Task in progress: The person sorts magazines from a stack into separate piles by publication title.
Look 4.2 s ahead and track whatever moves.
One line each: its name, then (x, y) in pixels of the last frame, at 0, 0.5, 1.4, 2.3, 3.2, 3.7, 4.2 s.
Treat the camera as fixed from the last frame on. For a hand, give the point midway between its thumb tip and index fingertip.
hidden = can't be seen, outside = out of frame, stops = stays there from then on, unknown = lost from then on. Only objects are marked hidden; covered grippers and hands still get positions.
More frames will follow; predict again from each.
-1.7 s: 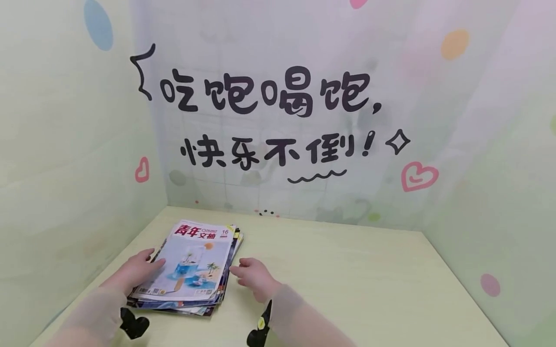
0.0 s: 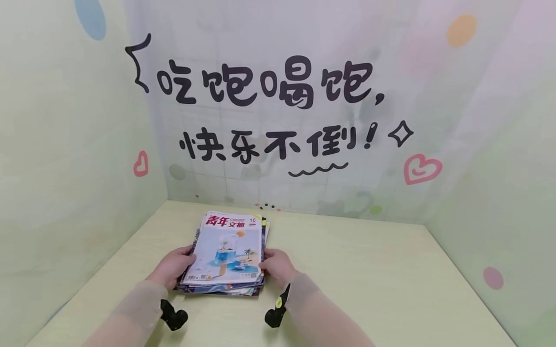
stack of magazines: (227, 255) (260, 249) (295, 248) (299, 249) stops
white magazine with red title: (226, 249) (258, 243) (294, 242) (297, 241) stops
left hand: (186, 250) (220, 245) (256, 243) (260, 248) (265, 248) stops
right hand: (251, 256) (282, 252) (317, 252) (316, 252) (321, 253) (320, 250) (321, 258)

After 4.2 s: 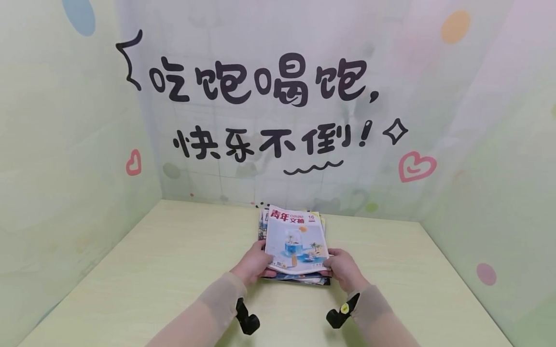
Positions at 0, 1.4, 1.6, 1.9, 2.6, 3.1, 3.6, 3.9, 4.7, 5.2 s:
white magazine with red title: (295, 240) (214, 234) (214, 235) stops
left hand: (260, 248) (176, 244) (176, 246) (174, 246) (191, 241) (244, 246) (258, 253) stops
right hand: (316, 256) (232, 247) (231, 251) (230, 256) (247, 249) (290, 241) (311, 250) stops

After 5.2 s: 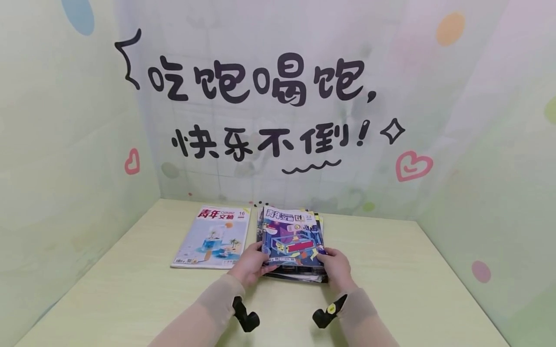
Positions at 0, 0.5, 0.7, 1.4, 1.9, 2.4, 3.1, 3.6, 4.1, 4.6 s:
purple cartoon-cover magazine: (292, 237) (292, 238) (292, 242) (290, 239) (275, 236) (234, 235) (213, 240) stops
left hand: (257, 249) (256, 247) (254, 247) (251, 253) (235, 250) (192, 251) (169, 255) (170, 252) (206, 244) (247, 248)
right hand: (311, 250) (310, 252) (311, 255) (312, 257) (297, 254) (257, 250) (229, 255) (227, 262) (253, 247) (298, 245)

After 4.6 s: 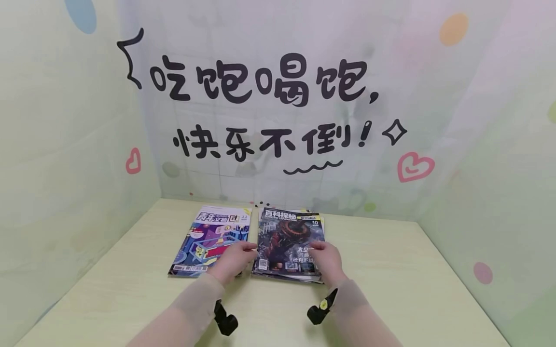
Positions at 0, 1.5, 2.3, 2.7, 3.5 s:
dark science magazine: (291, 241) (293, 240) (293, 236) (293, 240) (324, 239)
left hand: (248, 248) (253, 246) (253, 249) (253, 251) (285, 252)
right hand: (299, 246) (314, 255) (315, 249) (318, 253) (349, 256)

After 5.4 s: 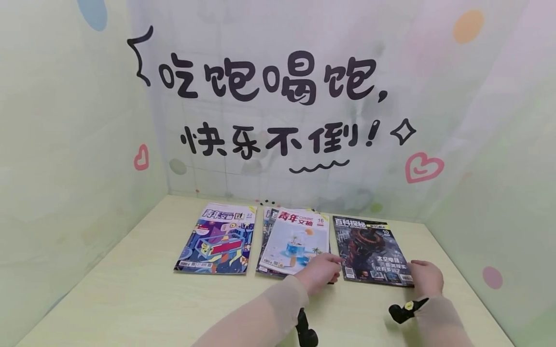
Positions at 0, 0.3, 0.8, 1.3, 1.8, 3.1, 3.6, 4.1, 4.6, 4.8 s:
left hand: (332, 262) (309, 246) (265, 237) (259, 246) (259, 247) (262, 249) (261, 249) (258, 253) (256, 253) (249, 251)
right hand: (399, 261) (374, 247) (329, 244) (313, 253) (314, 256) (315, 253) (315, 252) (317, 257) (316, 256) (310, 254)

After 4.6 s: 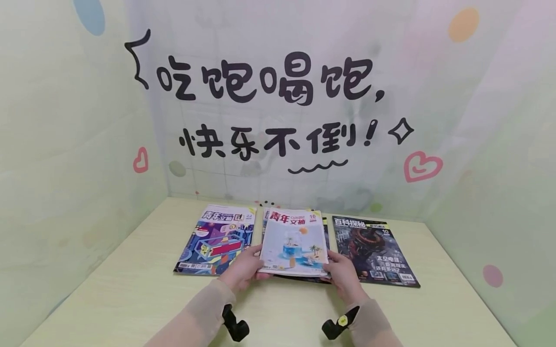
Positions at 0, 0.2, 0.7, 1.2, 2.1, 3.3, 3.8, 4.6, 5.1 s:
white magazine with red title: (294, 242) (288, 240) (261, 238) (238, 244) (215, 245) stops
dark science magazine: hidden (309, 244) (309, 244) (309, 244) (309, 244) (309, 244) (309, 244) (297, 245) (296, 243)
left hand: (255, 253) (248, 252) (221, 252) (196, 255) (170, 258) (203, 243) (251, 247) (253, 250) (256, 250)
right hand: (316, 256) (309, 254) (282, 251) (260, 254) (231, 257) (262, 252) (305, 249) (318, 258) (320, 256)

